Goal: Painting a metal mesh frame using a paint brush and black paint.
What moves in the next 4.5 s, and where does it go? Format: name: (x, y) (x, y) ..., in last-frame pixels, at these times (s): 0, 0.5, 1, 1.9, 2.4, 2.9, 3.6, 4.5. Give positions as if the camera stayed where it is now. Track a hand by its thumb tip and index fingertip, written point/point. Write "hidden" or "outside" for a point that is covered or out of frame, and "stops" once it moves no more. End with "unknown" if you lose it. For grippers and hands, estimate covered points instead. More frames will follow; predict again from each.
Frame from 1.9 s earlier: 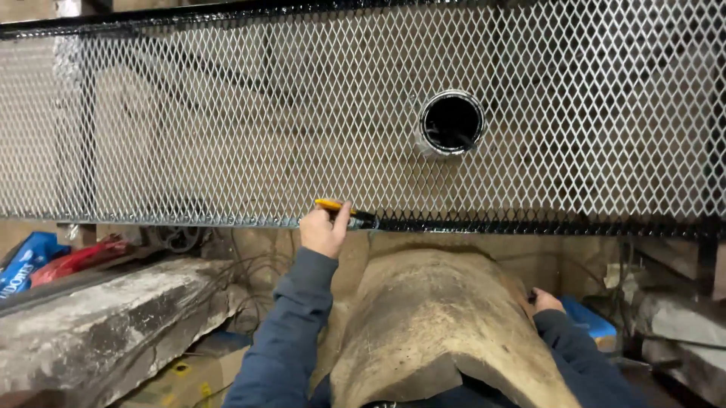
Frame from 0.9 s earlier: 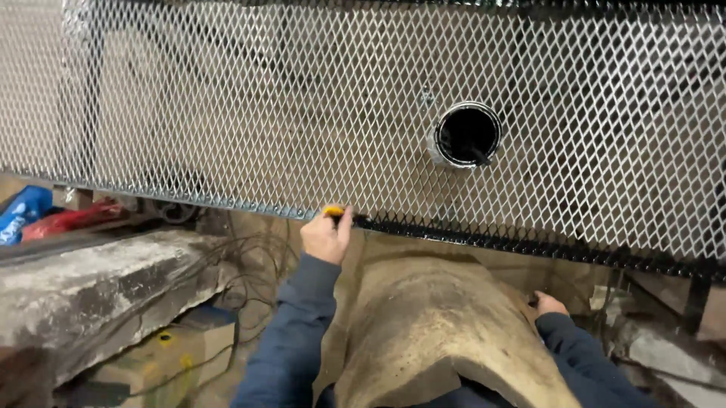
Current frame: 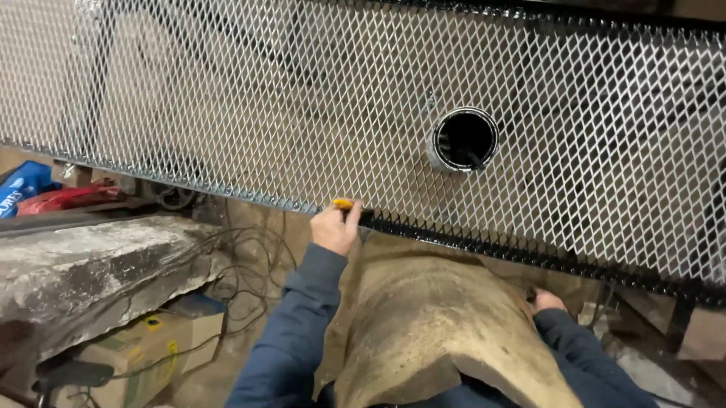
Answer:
yellow-handled paint brush: (351, 209) (359, 217) (352, 233) (344, 218) (353, 218) (358, 211) (332, 205) (385, 244)
left hand: (356, 205)/(349, 205) (369, 214)/(360, 216) (358, 230)/(351, 224) (349, 214)/(343, 216) (361, 218)/(351, 218) (363, 207)/(359, 209) (338, 201)/(330, 204) (384, 254)/(391, 236)
right hand: (528, 300)/(532, 285) (527, 303)/(535, 289) (529, 295)/(532, 289) (516, 299)/(520, 285) (517, 302)/(522, 289) (512, 309)/(518, 297) (512, 316)/(529, 325) (510, 301)/(521, 299)

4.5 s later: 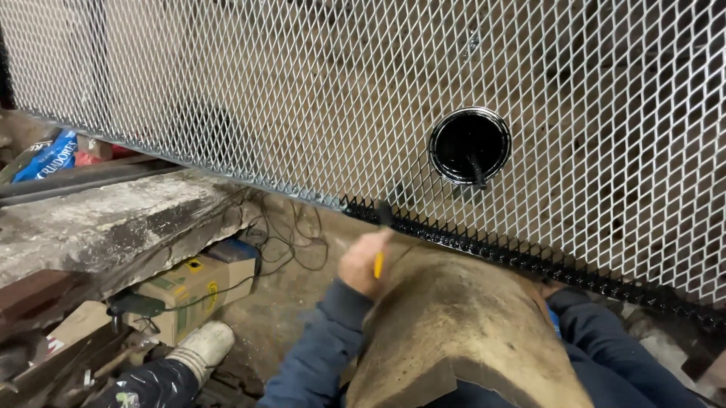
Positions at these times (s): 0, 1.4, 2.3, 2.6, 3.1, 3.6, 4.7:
yellow-handled paint brush: (381, 240) (310, 215) (417, 256) (362, 216) (433, 132) (428, 129) (311, 212)
left hand: (380, 250)/(387, 232) (313, 211)/(310, 210) (421, 265)/(426, 246) (362, 224)/(360, 205) (440, 139)/(431, 121) (435, 135)/(427, 118) (318, 207)/(308, 211)
right hand: (531, 280)/(545, 277) (529, 295)/(537, 288) (529, 280)/(535, 272) (534, 279)/(551, 282) (528, 295)/(539, 290) (529, 297)/(536, 290) (540, 281)/(541, 277)

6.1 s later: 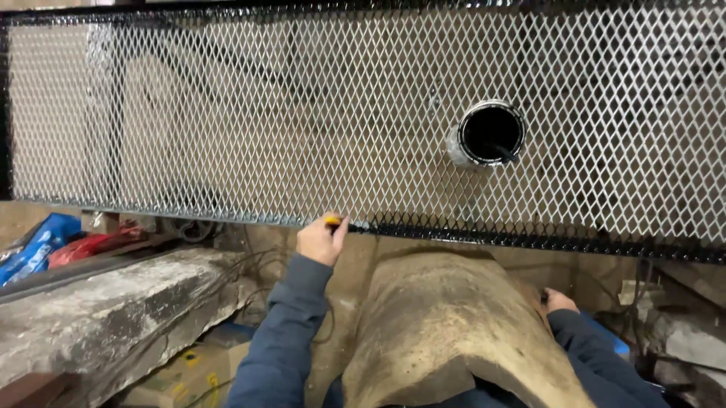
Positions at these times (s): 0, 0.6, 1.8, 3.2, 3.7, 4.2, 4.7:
yellow-handled paint brush: (339, 224) (346, 210) (341, 222) (327, 210) (337, 208) (351, 237) (373, 247)
left hand: (345, 219)/(338, 219) (353, 206)/(344, 208) (353, 214)/(344, 215) (334, 207)/(323, 210) (342, 210)/(331, 210) (358, 237)/(350, 226) (372, 246)/(368, 232)
right hand: (543, 295)/(544, 280) (547, 291)/(543, 281) (547, 280)/(542, 269) (536, 267)/(539, 259) (532, 272)/(537, 263) (527, 283)/(533, 272) (527, 285)/(533, 272)

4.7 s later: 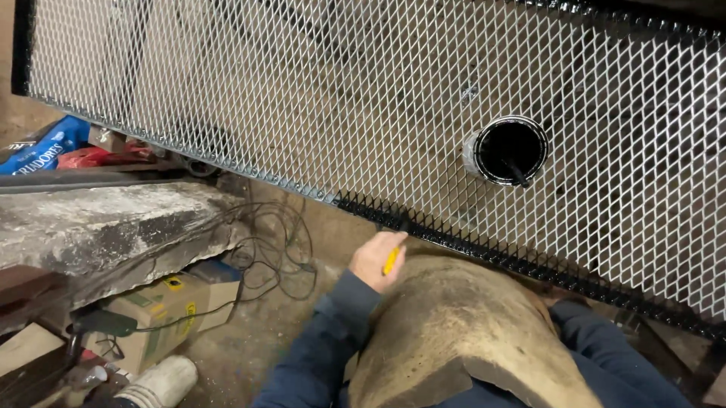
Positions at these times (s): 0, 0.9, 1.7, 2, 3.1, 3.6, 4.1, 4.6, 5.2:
yellow-handled paint brush: (396, 247) (339, 212) (396, 258) (345, 226) (444, 179) (446, 162) (445, 164) (404, 158) (343, 193)
left hand: (394, 247)/(395, 231) (346, 206)/(339, 208) (393, 259)/(398, 236) (356, 230)/(357, 212) (447, 183)/(445, 166) (450, 166)/(447, 152) (451, 169)/(449, 154) (398, 146)/(393, 151) (345, 194)/(341, 192)
right hand: (533, 317)/(543, 305) (524, 317)/(538, 309) (526, 314)/(537, 318) (516, 318)/(529, 319) (527, 314)/(538, 312) (524, 318)/(530, 315) (525, 318)/(530, 314) (526, 317)/(533, 311) (502, 326)/(512, 316)

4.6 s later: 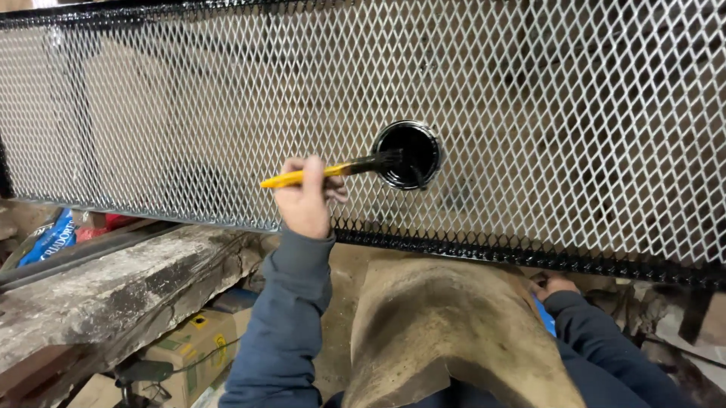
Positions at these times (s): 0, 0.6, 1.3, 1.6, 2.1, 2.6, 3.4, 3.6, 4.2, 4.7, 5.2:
yellow-handled paint brush: (334, 171) (294, 214) (320, 214) (305, 215) (291, 214) (298, 202) (319, 203) (322, 208) (317, 234) (316, 205) (334, 233)
left hand: (322, 162)/(321, 166) (296, 214)/(293, 213) (328, 217)/(319, 217) (314, 214)/(306, 212) (300, 211)/(293, 209) (308, 201)/(297, 198) (328, 204)/(318, 201) (331, 208)/(322, 206) (325, 232)/(320, 225) (325, 206)/(319, 201) (340, 232)/(336, 222)
right hand: (529, 283)/(536, 274) (507, 296)/(516, 284) (511, 295)/(509, 279) (514, 286)/(517, 271) (509, 277)/(516, 265) (514, 277)/(518, 262) (514, 276)/(515, 263) (512, 276)/(517, 262) (510, 262)/(511, 253) (504, 258)/(518, 249) (506, 261)/(509, 250)

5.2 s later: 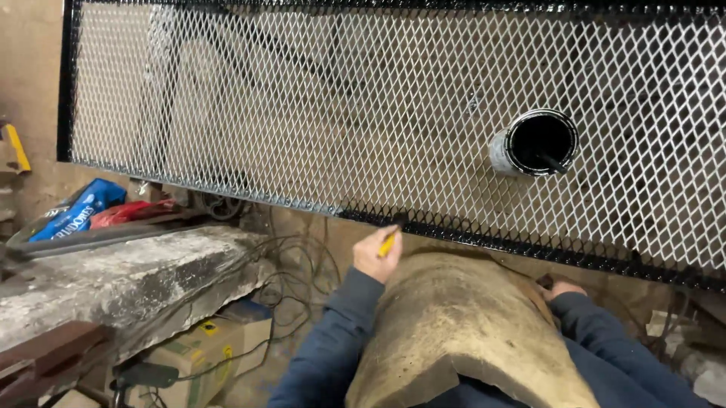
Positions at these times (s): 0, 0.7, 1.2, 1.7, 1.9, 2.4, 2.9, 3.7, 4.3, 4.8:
yellow-handled paint brush: (392, 236) (341, 224) (328, 212) (348, 203) (368, 208) (385, 202) (350, 200) (326, 191) (358, 229) (422, 187)
left hand: (399, 234)/(395, 225) (348, 221)/(342, 211) (338, 211)/(334, 201) (363, 203)/(359, 203) (377, 208)/(372, 207) (401, 203)/(397, 204) (355, 197)/(351, 198) (335, 189)/(328, 191) (361, 234)/(364, 224) (422, 194)/(430, 173)
right hand: (542, 290)/(544, 280) (539, 288)/(544, 284) (530, 294)/(540, 289) (519, 315)/(523, 305) (517, 315)/(527, 306) (513, 312)/(520, 310) (513, 306)/(519, 308) (516, 304)/(521, 305) (518, 301)/(518, 295) (520, 302)/(528, 304)

